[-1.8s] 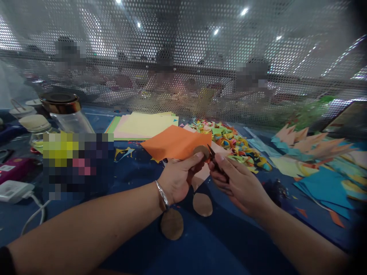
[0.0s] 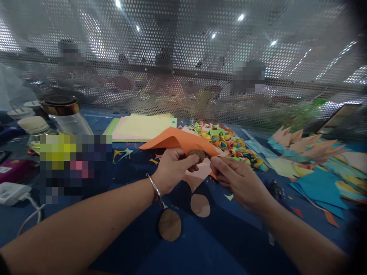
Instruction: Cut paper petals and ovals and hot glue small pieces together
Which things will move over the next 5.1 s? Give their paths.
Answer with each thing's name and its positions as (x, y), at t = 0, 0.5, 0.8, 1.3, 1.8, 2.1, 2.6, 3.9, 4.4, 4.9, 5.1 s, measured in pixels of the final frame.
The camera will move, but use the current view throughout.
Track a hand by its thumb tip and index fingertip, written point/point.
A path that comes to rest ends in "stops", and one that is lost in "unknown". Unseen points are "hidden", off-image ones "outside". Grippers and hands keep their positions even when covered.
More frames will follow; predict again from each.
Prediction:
small brown cardboard template: (197, 157) (196, 158) (195, 157) (196, 160) (199, 161) (198, 161) (198, 162) (199, 163) stops
left hand: (203, 157)/(203, 160) (202, 159)/(200, 162) (202, 158)/(198, 162) (203, 160)/(199, 163) (202, 162)/(201, 166) (205, 163)/(205, 165) (202, 164)/(207, 165) (203, 166)/(207, 168) (203, 168)/(203, 171) (203, 168)/(206, 173) (203, 169)/(207, 174)
right hand: (211, 157)/(217, 175) (209, 158)/(217, 176) (207, 161)/(216, 176) (206, 162)/(216, 176) (209, 161)/(220, 179) (211, 162)/(222, 179) (214, 164)/(221, 179) (213, 165)/(226, 180) (213, 165)/(224, 180) stops

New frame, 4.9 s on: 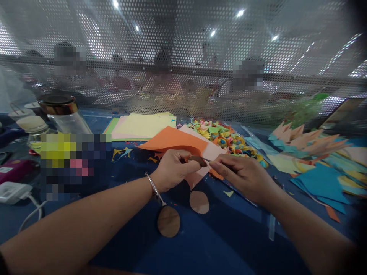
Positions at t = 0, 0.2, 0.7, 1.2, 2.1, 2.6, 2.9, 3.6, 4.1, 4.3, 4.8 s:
small metal snips: (211, 162) (210, 162) (210, 164) (209, 165) (217, 167) (223, 160) (219, 155) (217, 163) stops
orange paper sheet: (175, 141) (175, 141) (174, 143) (175, 144) (174, 146) (174, 148) (174, 149) (175, 151) stops
small brown cardboard template: (198, 162) (198, 162) (198, 166) (197, 167) (199, 171) (205, 165) (207, 165) (208, 167) stops
left hand: (200, 165)/(204, 169) (201, 165)/(205, 170) (201, 170)/(204, 173) (199, 173)/(201, 176) (203, 181)/(197, 185) (215, 167)/(209, 171) (214, 167)/(207, 173) (222, 172)/(214, 174) (219, 171)/(215, 174) (218, 172)/(217, 175) (218, 171)/(219, 173)
right hand: (210, 164)/(222, 178) (210, 163)/(221, 177) (208, 165)/(224, 180) (208, 167)/(222, 180) (204, 175)/(208, 176) (210, 166)/(215, 169) (221, 160)/(218, 171) (215, 168)/(217, 178) (217, 168)/(217, 179) (216, 169)/(218, 178) (218, 169)/(220, 179)

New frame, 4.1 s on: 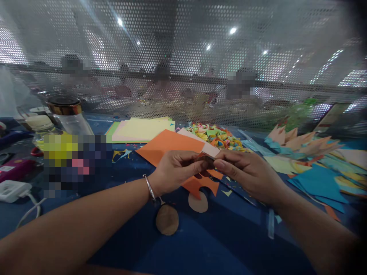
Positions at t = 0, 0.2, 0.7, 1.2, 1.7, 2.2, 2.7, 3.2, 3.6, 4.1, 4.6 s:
small metal snips: (213, 158) (213, 159) (214, 159) (214, 159) (215, 159) (214, 159) (214, 161) (213, 161) (217, 163) (220, 165) (220, 166)
small brown cardboard template: (205, 162) (206, 162) (206, 162) (207, 162) (204, 161) (202, 160) (202, 162) (201, 162) (199, 163) (199, 164) (199, 166)
left hand: (214, 164)/(211, 169) (213, 165)/(213, 169) (214, 165)/(216, 167) (216, 166)/(216, 169) (213, 164)/(210, 170) (210, 164)/(210, 169) (212, 167)/(212, 168) (211, 168)/(206, 176) (209, 171)/(207, 176) (210, 174)/(207, 179) (207, 175)/(206, 179)
right hand: (213, 163)/(214, 175) (212, 164)/(215, 174) (214, 163)/(217, 175) (215, 163)/(220, 176) (215, 162)/(221, 174) (214, 162)/(220, 173) (214, 163)/(220, 174) (213, 166)/(221, 175) (212, 167)/(220, 176) (211, 169)/(221, 178) (212, 169)/(221, 179)

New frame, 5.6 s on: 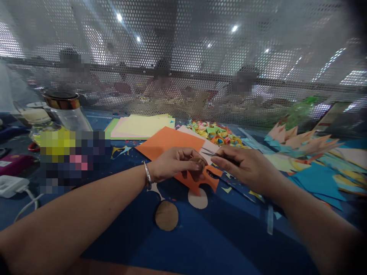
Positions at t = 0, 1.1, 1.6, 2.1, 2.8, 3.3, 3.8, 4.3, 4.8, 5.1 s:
small metal snips: (218, 155) (217, 160) (220, 158) (220, 157) (219, 163) (215, 167) (216, 168) (215, 171) (219, 177) (218, 180)
orange paper sheet: (173, 144) (173, 144) (180, 156) (177, 151) (168, 140) stops
small brown cardboard template: (197, 163) (191, 184) (191, 189) (191, 189) (191, 189) (191, 190) (182, 184) (179, 180) (175, 176) (173, 174)
pink paper oval: (198, 199) (198, 199) (198, 199) (198, 199) (198, 199) (198, 199) (198, 199) (200, 200) (207, 175) (192, 156)
pink paper sheet: (208, 147) (208, 147) (208, 149) (205, 146) (188, 132) (190, 135) stops
left hand: (209, 167)/(203, 168) (197, 197)/(196, 185) (162, 146)/(158, 136) (153, 144)/(149, 133) (139, 131)/(145, 127) (194, 207)/(199, 191) (185, 191)/(188, 181) (197, 198)/(198, 186) (216, 184)/(212, 167) (198, 161)/(191, 153)
right hand: (211, 158)/(219, 167) (205, 163)/(221, 168) (209, 160)/(224, 166) (209, 161)/(223, 166) (208, 166)/(226, 172) (207, 170)/(222, 173) (207, 170)/(222, 174) (207, 173)/(220, 176) (209, 181)/(217, 186) (203, 178)/(210, 177)

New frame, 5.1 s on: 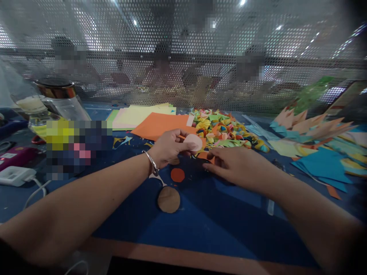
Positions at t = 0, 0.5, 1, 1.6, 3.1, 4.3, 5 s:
pink paper oval: (193, 143) (199, 146) (202, 147) (202, 147) (199, 143) (196, 150) (198, 147)
left hand: (199, 147)/(192, 140) (202, 149)/(201, 148) (206, 150)/(201, 148) (205, 146)/(195, 146) (205, 152)/(201, 143) (204, 164)/(200, 156) (200, 154)/(197, 148)
right hand: (204, 164)/(212, 163) (208, 152)/(206, 155) (205, 149)/(211, 157) (204, 146)/(211, 155) (199, 149)/(205, 148) (204, 163)/(204, 155) (205, 156)/(200, 154)

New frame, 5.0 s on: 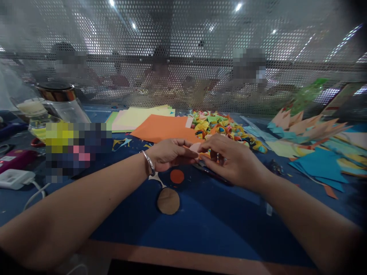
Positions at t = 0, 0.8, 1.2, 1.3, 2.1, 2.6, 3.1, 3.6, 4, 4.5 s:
pink paper oval: (197, 148) (202, 145) (203, 145) (203, 145) (203, 148) (204, 149) (202, 149) (203, 146) (203, 144) (204, 148)
left hand: (198, 155)/(196, 149) (203, 143)/(204, 148) (209, 150)/(207, 147) (209, 150)/(206, 147) (205, 152)/(202, 157) (214, 156)/(202, 160) (209, 153)/(203, 159) (204, 144)/(201, 156) (205, 142)/(196, 148) (207, 149)/(198, 146)
right hand: (203, 157)/(199, 155) (205, 148)/(207, 151) (203, 148)/(207, 152) (202, 148)/(207, 152) (202, 148)/(206, 152) (200, 150)/(205, 151) (200, 152)/(206, 155) (201, 151)/(208, 154) (207, 145)/(209, 147) (204, 147)/(205, 149)

